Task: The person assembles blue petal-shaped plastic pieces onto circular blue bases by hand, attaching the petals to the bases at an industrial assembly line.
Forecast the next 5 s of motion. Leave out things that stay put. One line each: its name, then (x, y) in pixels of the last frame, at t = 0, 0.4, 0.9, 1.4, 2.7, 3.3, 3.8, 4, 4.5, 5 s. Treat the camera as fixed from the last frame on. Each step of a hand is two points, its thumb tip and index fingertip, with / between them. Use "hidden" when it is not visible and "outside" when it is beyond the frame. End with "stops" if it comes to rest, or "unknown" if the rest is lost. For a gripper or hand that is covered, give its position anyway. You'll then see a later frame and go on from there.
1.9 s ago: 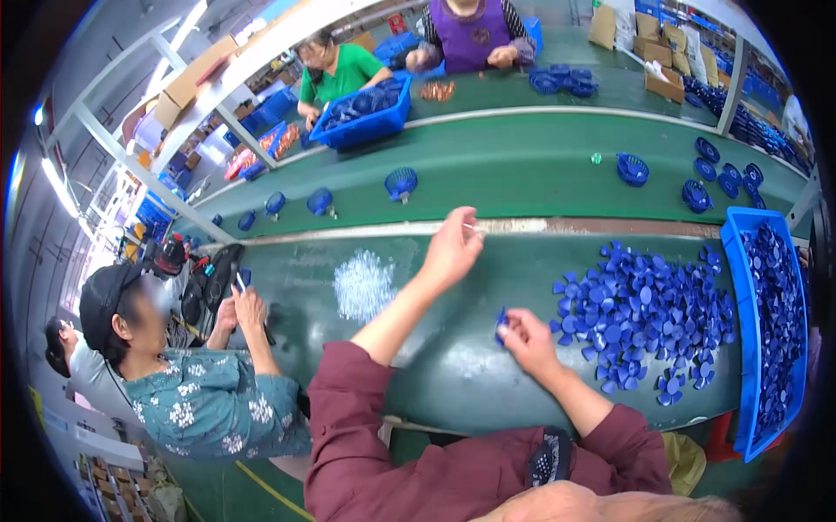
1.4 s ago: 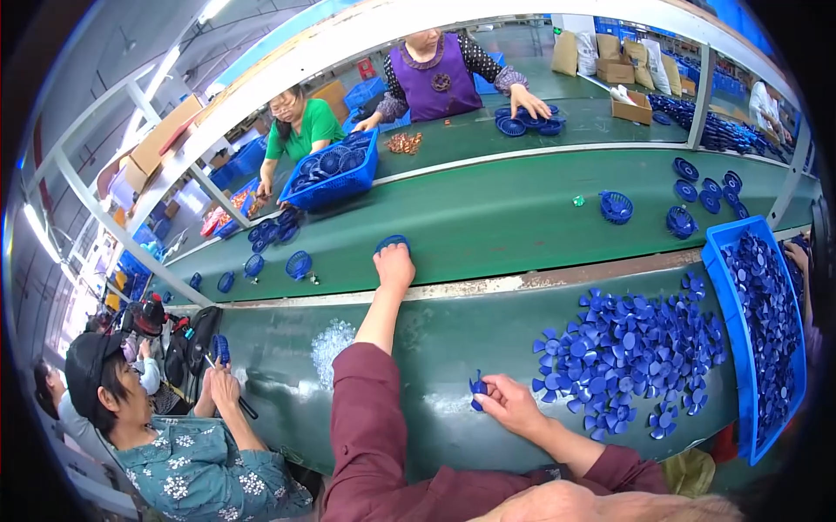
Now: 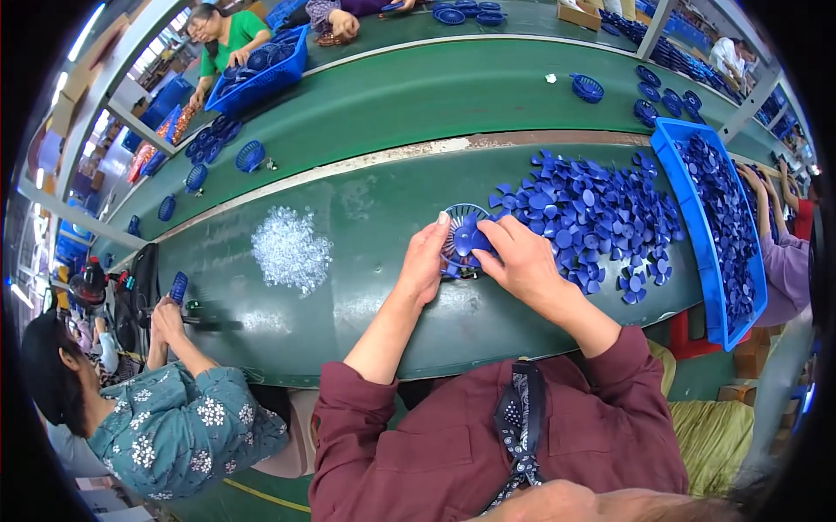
blue round fan housing: (464, 236) (448, 233) (470, 168) (621, 95) stops
blue fan blade: (469, 238) (449, 233) (470, 166) (621, 95) stops
blue round fan housing: (249, 155) (249, 155) (249, 155) (249, 155) (249, 155) (318, 127) (451, 190) (455, 217) (464, 227) (510, 237)
blue fan blade: hidden hidden hidden (497, 201) (472, 235) (500, 243) (533, 220) (530, 235) (513, 240) (503, 238)
left hand: (442, 215)/(462, 225) (459, 228)/(455, 215) (423, 212)/(413, 199) (453, 230)/(454, 222) (455, 233)/(452, 233) (318, 150)/(313, 135) (401, 234)/(408, 218) (401, 226)/(402, 212) (414, 210)/(418, 219) (448, 231)/(453, 232)
right hand: (482, 254)/(484, 227) (474, 242)/(480, 204) (475, 184)/(480, 186) (499, 206)/(496, 196) (465, 256)/(461, 217) (442, 279)/(442, 239) (452, 254)/(468, 211) (449, 254)/(465, 218) (448, 259)/(456, 229) (455, 257)/(462, 237)

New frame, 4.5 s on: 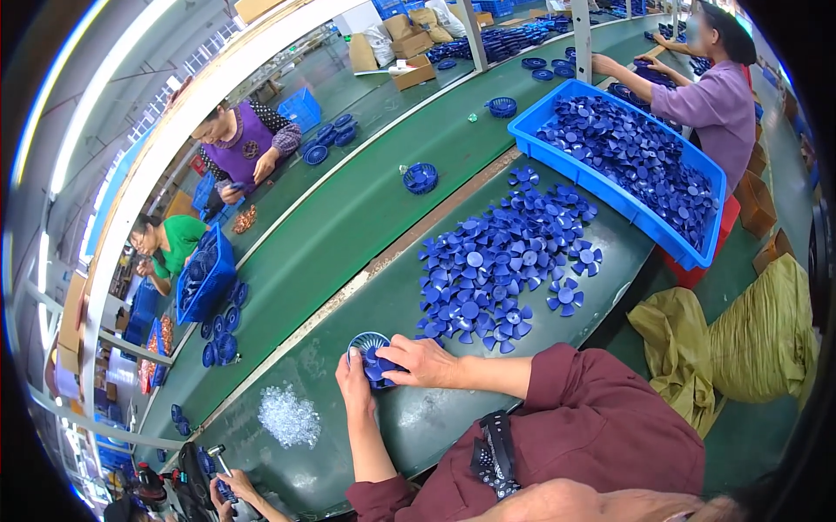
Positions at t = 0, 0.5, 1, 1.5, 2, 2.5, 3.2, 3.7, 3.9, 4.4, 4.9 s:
blue round fan housing: (371, 358) (383, 361) (366, 367) (350, 290) (352, 230) stops
blue fan blade: (379, 365) (382, 362) (365, 367) (352, 287) (352, 228) stops
blue round fan housing: (225, 347) (225, 347) (225, 347) (225, 347) (225, 347) (225, 347) (225, 347) (225, 347) (225, 347) (272, 287) (343, 374)
blue fan blade: hidden hidden hidden hidden (435, 283) (390, 355) (396, 359) (396, 361) (396, 364) (392, 364) (389, 345)
left hand: (353, 350)/(363, 353) (381, 355)/(389, 351) (385, 357)/(380, 349) (356, 348)/(348, 341) (387, 348)/(382, 340) (371, 351)/(381, 350) (382, 352)/(388, 350) (335, 323)/(330, 319) (287, 301)/(272, 302) (305, 303)/(303, 297) (373, 361)/(365, 353)
right hand: (389, 377)/(381, 354) (397, 371)/(392, 354) (393, 361)/(393, 346) (385, 277)/(391, 281) (442, 296)/(445, 283) (394, 364)/(390, 345) (401, 362)/(398, 346) (397, 366)/(397, 351) (398, 370)/(397, 356) (397, 375)/(393, 353) (395, 356)/(391, 332)

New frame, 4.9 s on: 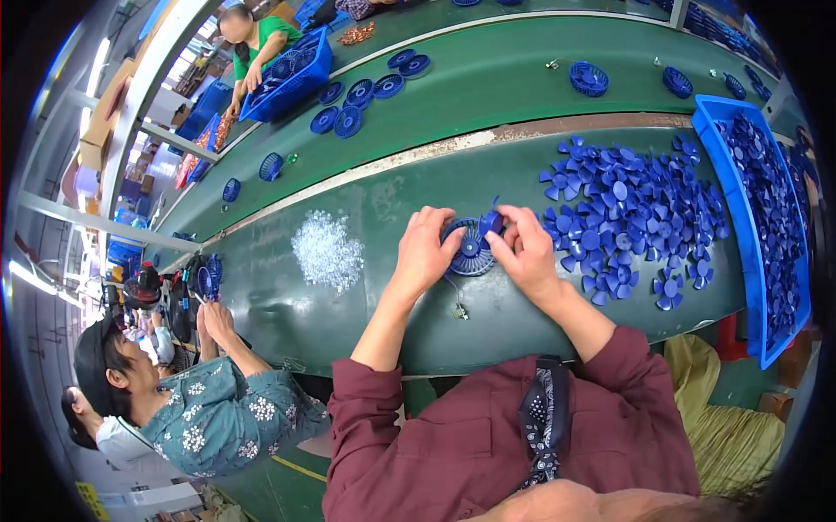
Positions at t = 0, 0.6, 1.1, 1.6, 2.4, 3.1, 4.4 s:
blue round fan housing: (466, 247) (459, 243) (458, 243) (466, 251) (475, 246) (474, 249) (622, 72)
blue fan blade: (491, 224) (471, 244) (473, 242) (477, 245) (479, 246) (478, 246) (622, 71)
left hand: (459, 231)/(454, 218) (451, 220)/(464, 225) (472, 235)/(467, 220) (479, 240)/(475, 226) (484, 240)/(482, 229) (477, 245)/(472, 229) (476, 237)/(476, 225)
right hand: (490, 240)/(501, 212) (480, 260)/(482, 236) (487, 244)/(495, 211) (484, 249)/(493, 222) (489, 257)/(488, 232) (483, 255)/(492, 230) (585, 245)/(583, 222)

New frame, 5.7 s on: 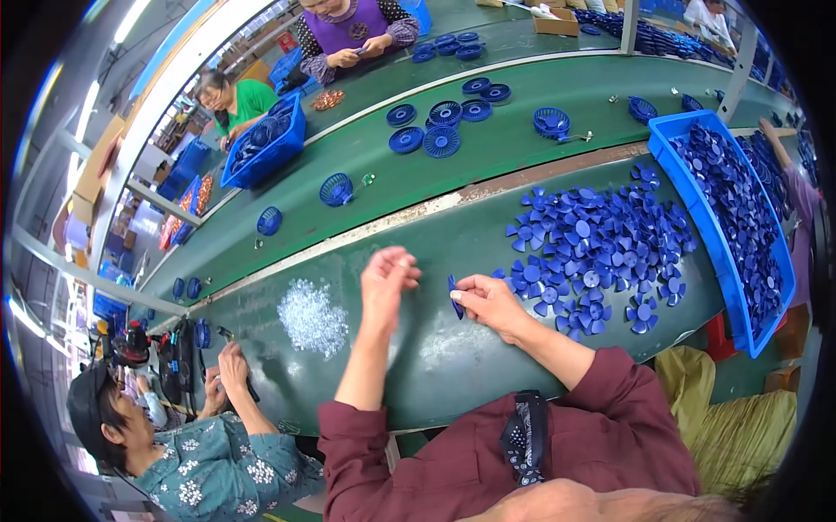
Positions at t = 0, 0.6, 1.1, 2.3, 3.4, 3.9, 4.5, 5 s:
blue round fan housing: (336, 189) (343, 192) (439, 268) (437, 307) (440, 168) stops
blue fan blade: (456, 298) (484, 291) (498, 276) (429, 309) (439, 166) stops
blue fan blade: hidden hidden hidden hidden (501, 290) (480, 290) (470, 289) (473, 289)
left hand: (404, 260)/(402, 253) (346, 210)/(348, 204) (407, 295)/(414, 290) (456, 293)/(455, 285) (420, 274)/(419, 266) (441, 284)/(440, 277) (454, 288)/(460, 280) (429, 250)/(421, 240)
right hand: (453, 298)/(453, 294) (442, 298)/(441, 298) (457, 282)/(462, 267) (461, 311)/(456, 288) (488, 223)/(490, 222) (480, 298)/(478, 281) (471, 293)/(475, 267) (468, 293)/(472, 282)

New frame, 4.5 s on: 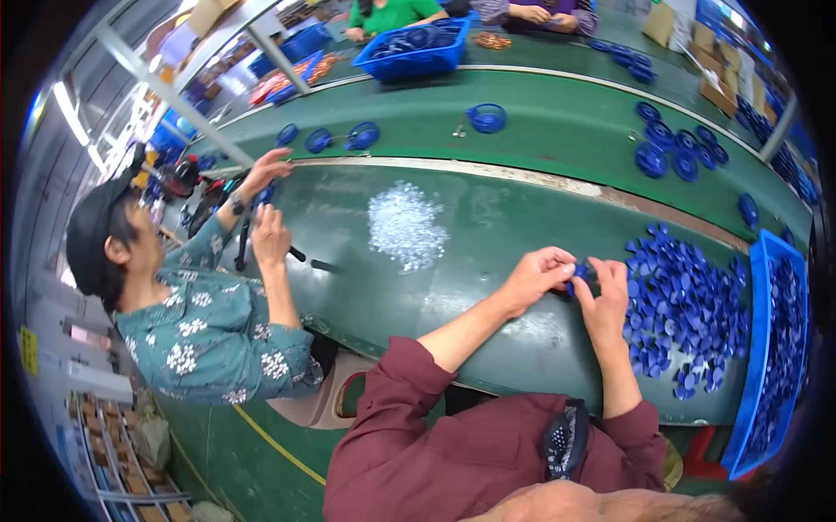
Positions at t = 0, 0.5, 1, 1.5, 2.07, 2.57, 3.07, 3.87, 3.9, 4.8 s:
blue round fan housing: (487, 117) (487, 117) (505, 118) (536, 211) (537, 272) (560, 278) (571, 285) (569, 282) (569, 283) (550, 286)
blue fan blade: (579, 277) (574, 278) (566, 288) (587, 277) (584, 264) (566, 281) (572, 287) (570, 280) (570, 281) (550, 284)
left hand: (571, 268)/(576, 264) (564, 222)/(557, 209) (515, 142)/(512, 137) (550, 249)/(552, 240) (533, 254)/(528, 242) (560, 255)/(557, 264) (576, 280)/(574, 274) (571, 282)/(568, 269) (571, 282)/(567, 269) (556, 264)/(554, 251)
right hand: (579, 281)/(595, 260) (572, 279)/(577, 272) (564, 293)/(571, 281) (584, 281)/(592, 268) (580, 276)/(588, 262) (571, 293)/(580, 269) (574, 297)/(579, 274) (574, 290)/(576, 278) (573, 289)/(575, 278) (559, 287)/(566, 288)

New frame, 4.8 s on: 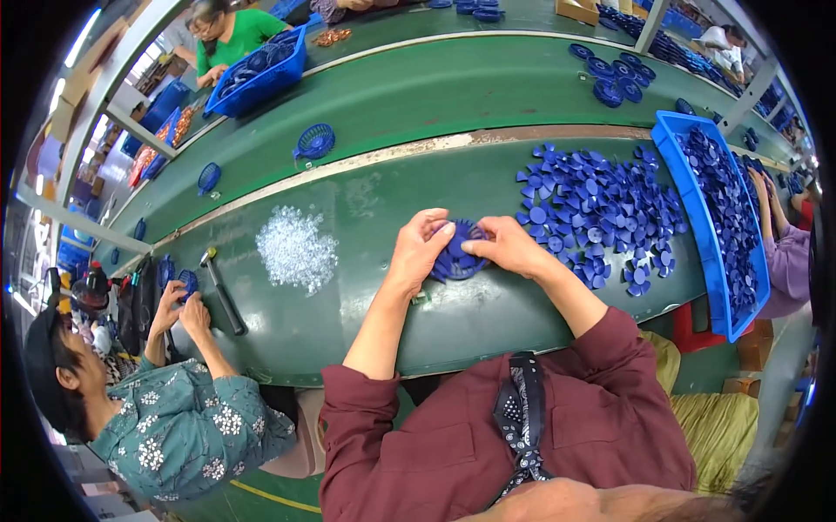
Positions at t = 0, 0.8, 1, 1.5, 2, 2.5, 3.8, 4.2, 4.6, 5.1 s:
blue round fan housing: (458, 249) (532, 92) stops
blue fan blade: (458, 247) (532, 91) stops
blue round fan housing: (315, 141) (315, 141) (315, 141) (315, 141) (358, 136) (436, 241) (476, 241) (478, 238) (465, 241) (503, 100)
blue fan blade: hidden (533, 204) (522, 207) (464, 260) (464, 261) (483, 235) (478, 242) (474, 240) (464, 241) (503, 99)
left hand: (453, 226)/(448, 214) (474, 230)/(470, 224) (470, 226)/(465, 221) (406, 176)/(387, 156) (380, 150)/(377, 146) (433, 218)/(429, 208) (479, 229)/(474, 225) (472, 236)/(465, 225) (457, 229)/(448, 216) (449, 223)/(448, 216)
right hand: (466, 246)/(475, 245) (539, 216)/(534, 199) (521, 214)/(520, 196) (467, 266)/(466, 245) (469, 269)/(468, 246) (499, 242)/(488, 222) (487, 251)/(483, 229) (489, 239)/(495, 213) (471, 243)/(486, 242) (535, 195)/(527, 180)

